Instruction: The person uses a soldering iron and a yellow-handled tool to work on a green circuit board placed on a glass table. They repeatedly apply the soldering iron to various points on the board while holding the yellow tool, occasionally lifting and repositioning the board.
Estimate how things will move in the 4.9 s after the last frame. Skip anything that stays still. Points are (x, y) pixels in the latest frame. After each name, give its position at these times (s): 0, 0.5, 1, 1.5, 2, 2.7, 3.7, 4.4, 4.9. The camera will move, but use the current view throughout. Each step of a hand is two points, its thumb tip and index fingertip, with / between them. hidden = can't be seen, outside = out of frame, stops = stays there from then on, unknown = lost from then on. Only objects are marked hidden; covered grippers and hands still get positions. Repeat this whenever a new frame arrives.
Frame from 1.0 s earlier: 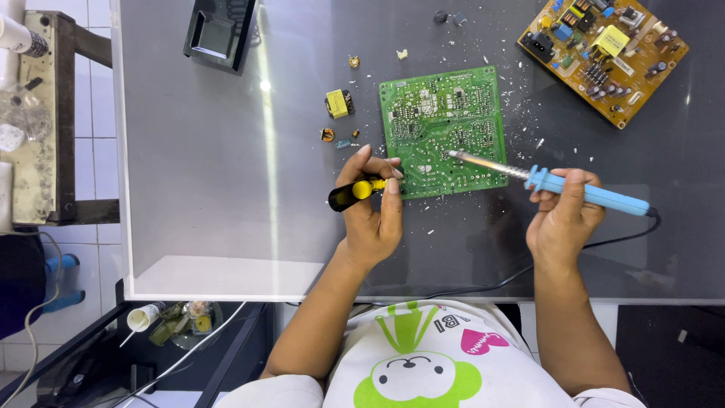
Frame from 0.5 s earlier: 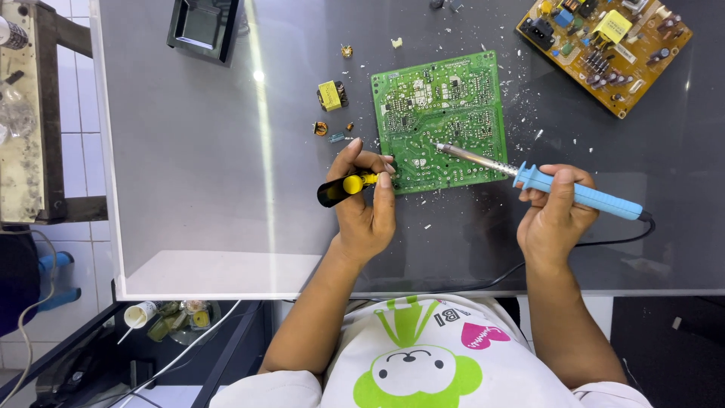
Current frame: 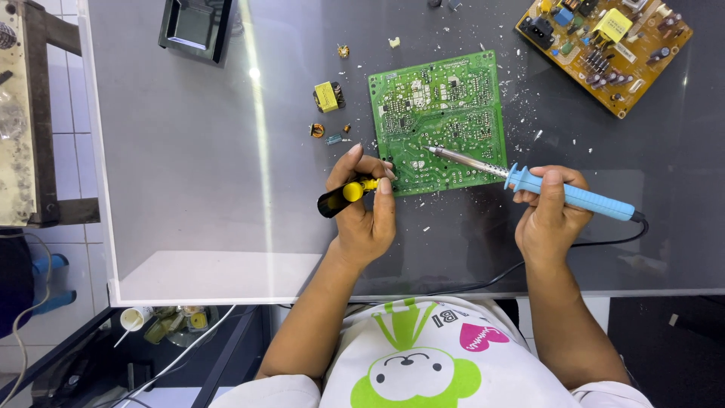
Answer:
blue soldering iron: (534, 182) (533, 184) (530, 189) (530, 173) (532, 175) (535, 170) (537, 144) (536, 166) (561, 178)
black and yellow desoldering pump: (356, 190) (354, 192) (354, 193) (354, 194) (352, 195) (349, 194) (335, 173) (356, 147) (362, 140)
left hand: (382, 182)/(358, 151) (379, 184)/(356, 154) (379, 184)/(356, 153) (380, 184)/(357, 154) (378, 185)/(353, 155) (376, 186)/(351, 156) (357, 167)/(326, 134) (378, 140)/(346, 111) (391, 137)/(378, 111)
right hand: (554, 172)/(536, 176) (543, 174)/(538, 178) (540, 182)/(532, 183) (548, 160)/(533, 166) (546, 159)/(533, 165) (548, 154)/(536, 161) (516, 139)/(517, 137) (540, 152)/(534, 155) (579, 165)/(566, 168)

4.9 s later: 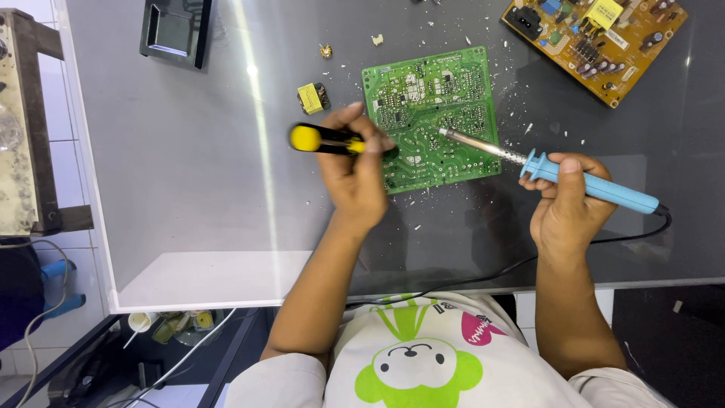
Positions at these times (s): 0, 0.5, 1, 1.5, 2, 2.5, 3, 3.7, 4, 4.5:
blue soldering iron: (551, 171) (543, 168) (525, 165) (529, 166) (546, 173) (561, 168) (592, 159) (594, 163) (577, 155) (562, 145)
black and yellow desoldering pump: (342, 143) (297, 142) (330, 135) (365, 160) (354, 152) (368, 156) (368, 158) (398, 188) (381, 200) (381, 204)
left hand: (372, 139)/(357, 113) (266, 129)/(309, 134) (326, 136)/(336, 118) (395, 153)/(390, 139) (380, 147)/(367, 120) (396, 149)/(380, 118) (393, 149)/(378, 117) (428, 186)/(423, 164) (404, 201)/(400, 194) (409, 202)/(400, 196)
right hand: (569, 158)/(556, 161) (557, 156)/(545, 159) (538, 154)/(527, 156) (545, 154)/(532, 157) (563, 158)/(553, 163) (582, 154)/(570, 159) (618, 145)/(600, 149) (624, 150)/(599, 155) (606, 138)/(580, 146) (589, 128)/(567, 136)

